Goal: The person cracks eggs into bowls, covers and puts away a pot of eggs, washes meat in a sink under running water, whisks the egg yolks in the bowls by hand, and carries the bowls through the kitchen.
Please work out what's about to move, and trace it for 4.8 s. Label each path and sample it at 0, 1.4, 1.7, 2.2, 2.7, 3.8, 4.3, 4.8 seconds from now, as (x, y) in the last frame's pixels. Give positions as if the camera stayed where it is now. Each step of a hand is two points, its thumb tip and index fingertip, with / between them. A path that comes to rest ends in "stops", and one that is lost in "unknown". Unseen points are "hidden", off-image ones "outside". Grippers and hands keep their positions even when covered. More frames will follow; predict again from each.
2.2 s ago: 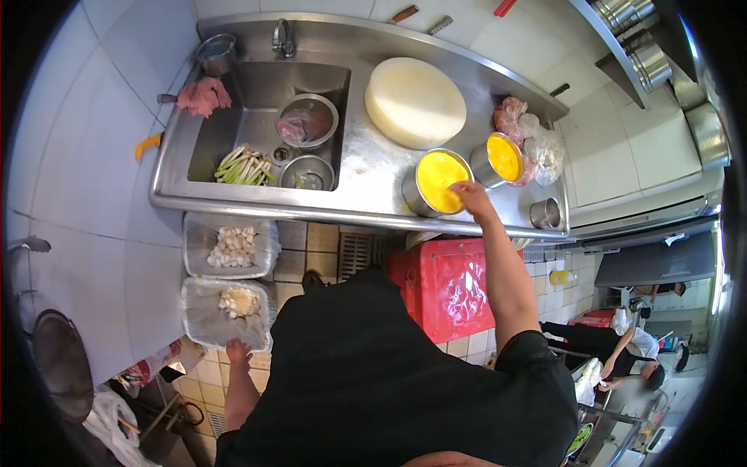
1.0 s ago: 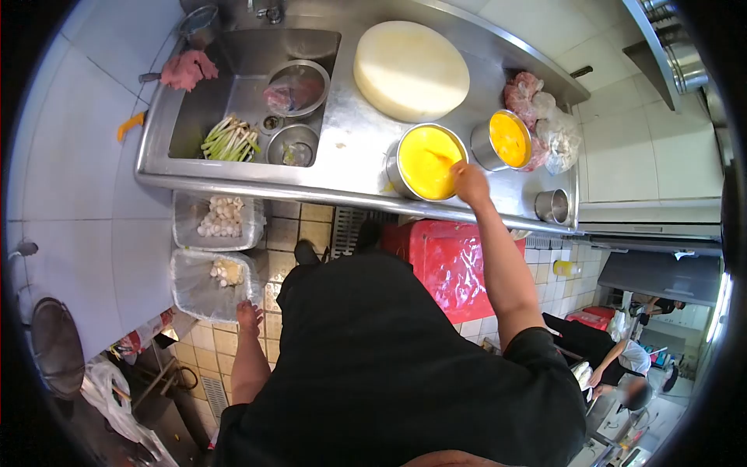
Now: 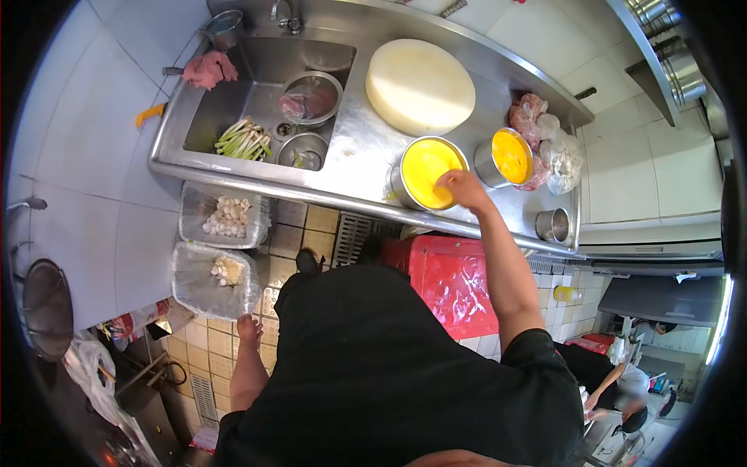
metal fork: (442, 187) (454, 166) (451, 173) (445, 184) (454, 169) (452, 164) (469, 163) (464, 182)
left hand: (249, 311)/(249, 310) (247, 303)/(248, 302) (249, 306)/(250, 305) (251, 310)/(252, 310) (249, 310)/(250, 310) (252, 309)/(253, 309) (251, 307)/(252, 307) (248, 294)/(250, 294)
right hand: (444, 180)/(443, 182) (448, 175)/(446, 177) (449, 178)/(448, 181) (452, 178)/(452, 181) (453, 173)/(451, 177) (448, 176)/(447, 180) (492, 175)/(490, 172) (478, 199)/(479, 195)

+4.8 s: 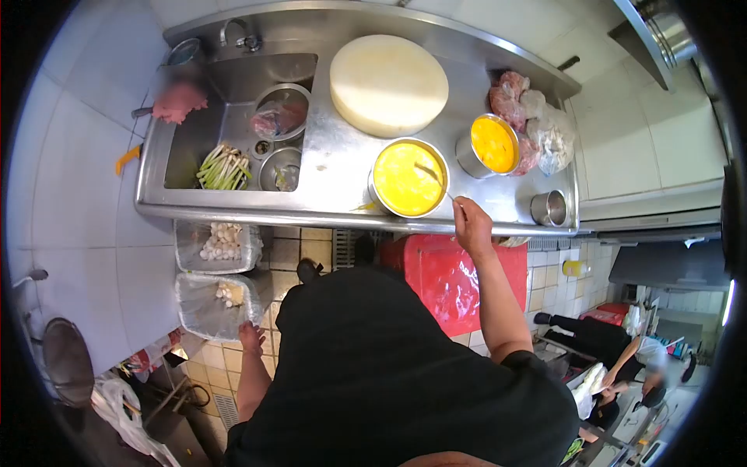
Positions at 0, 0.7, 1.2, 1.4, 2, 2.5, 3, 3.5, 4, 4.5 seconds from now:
metal fork: (440, 184) (518, 151) (504, 144) (504, 145) (496, 156) (505, 145) (502, 151) (499, 163) (506, 148) (509, 146)
left hand: (249, 318)/(251, 317) (254, 321)/(255, 321) (262, 325)/(262, 325) (263, 327)/(263, 326) (262, 325)/(263, 324) (259, 322)/(261, 323) (257, 321)/(258, 321) (256, 317)/(257, 318) (257, 321)/(258, 321) (260, 326)/(262, 326)
right hand: (456, 201)/(457, 197) (523, 158)/(524, 157) (503, 147)/(502, 148) (500, 149)/(499, 151) (498, 154)/(497, 155) (507, 148)/(505, 148) (510, 146)/(509, 145) (505, 154)/(503, 155) (506, 156)/(504, 158) (510, 148)/(508, 150)

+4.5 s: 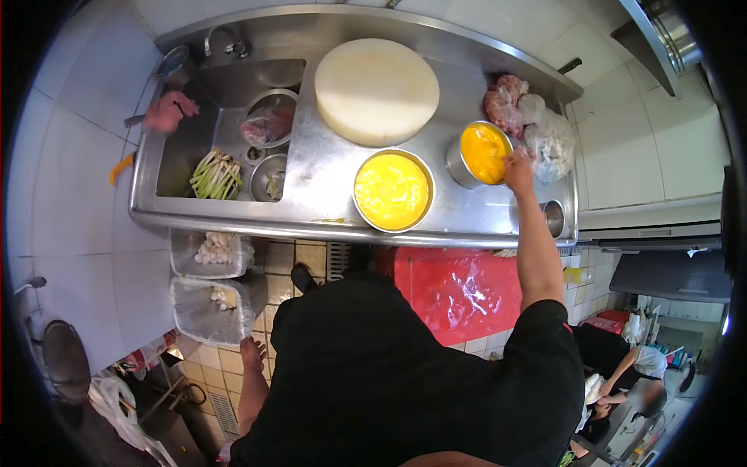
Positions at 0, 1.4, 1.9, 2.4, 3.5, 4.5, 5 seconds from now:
metal fork: (502, 155) (493, 162) (504, 150) (490, 169) (489, 168) (499, 151) (487, 169)

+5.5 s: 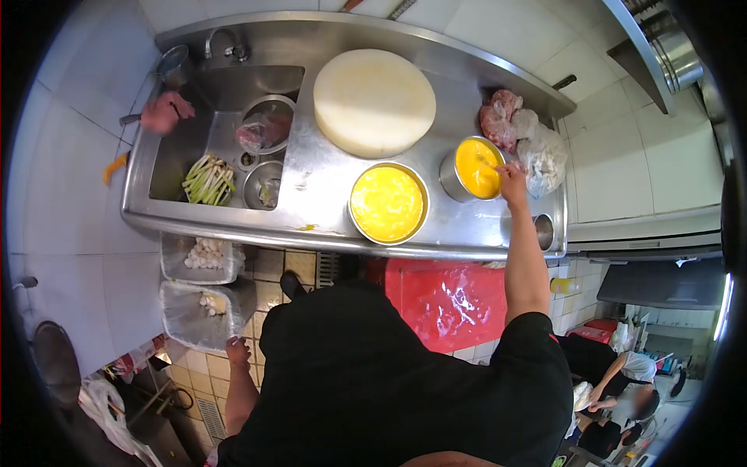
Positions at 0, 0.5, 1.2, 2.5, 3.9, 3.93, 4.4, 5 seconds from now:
metal fork: (493, 166) (487, 179) (483, 184) (486, 176) (490, 176) (487, 185) stops

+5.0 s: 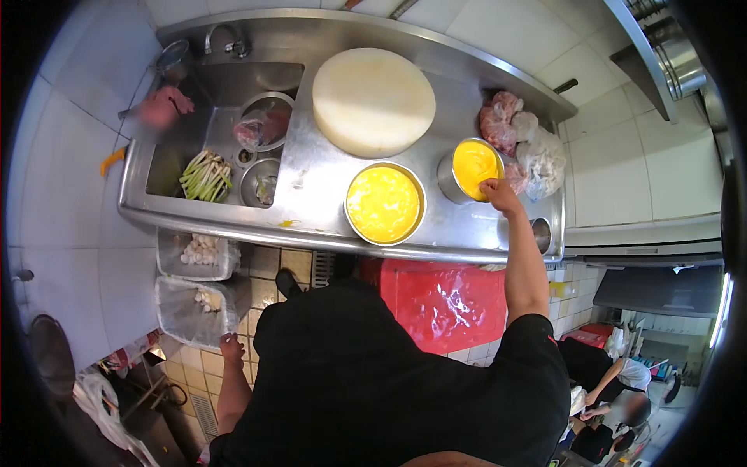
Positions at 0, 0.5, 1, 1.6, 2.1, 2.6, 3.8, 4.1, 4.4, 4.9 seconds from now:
metal fork: (483, 187) (491, 176) (494, 174) (492, 166) (488, 184) (483, 185) (495, 176) (484, 190) (494, 171) (492, 181)

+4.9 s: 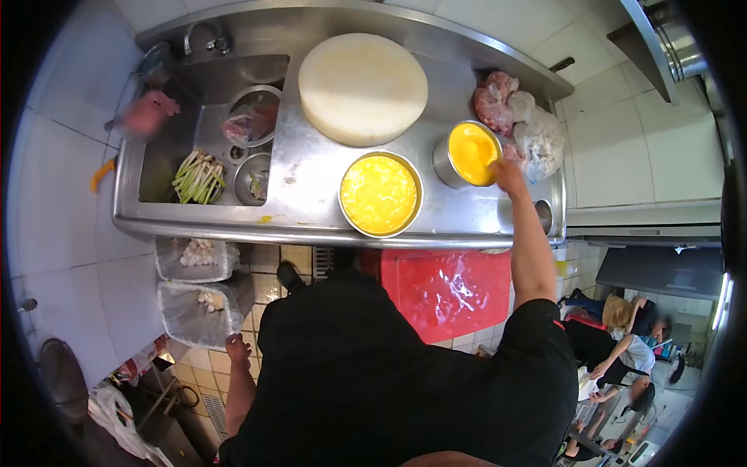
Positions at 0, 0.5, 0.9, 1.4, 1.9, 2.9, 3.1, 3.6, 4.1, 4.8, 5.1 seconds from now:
metal fork: (490, 165) (479, 168) (484, 172) (482, 170) (545, 159) (393, 100) (222, 122) (137, 69) hidden hidden hidden
left hand: (237, 330)/(236, 330) (237, 327)/(234, 327) (237, 328)/(234, 328) (232, 320)/(232, 321) (229, 315)/(229, 315) (223, 195)/(225, 186) (231, 140)/(245, 139) (132, 75)/(134, 76) (140, 56)/(128, 54) (348, 182)/(345, 180) (349, 191)/(348, 187)
right hand: (494, 158)/(493, 159) (485, 165)/(484, 167) (493, 157)/(491, 159) (491, 166)/(490, 168) (548, 177)/(550, 171) (401, 139)/(391, 140) (242, 161)/(240, 157) (268, 180)/(274, 173) (331, 207)/(341, 202) (489, 180)/(484, 187) (480, 181)/(476, 187)

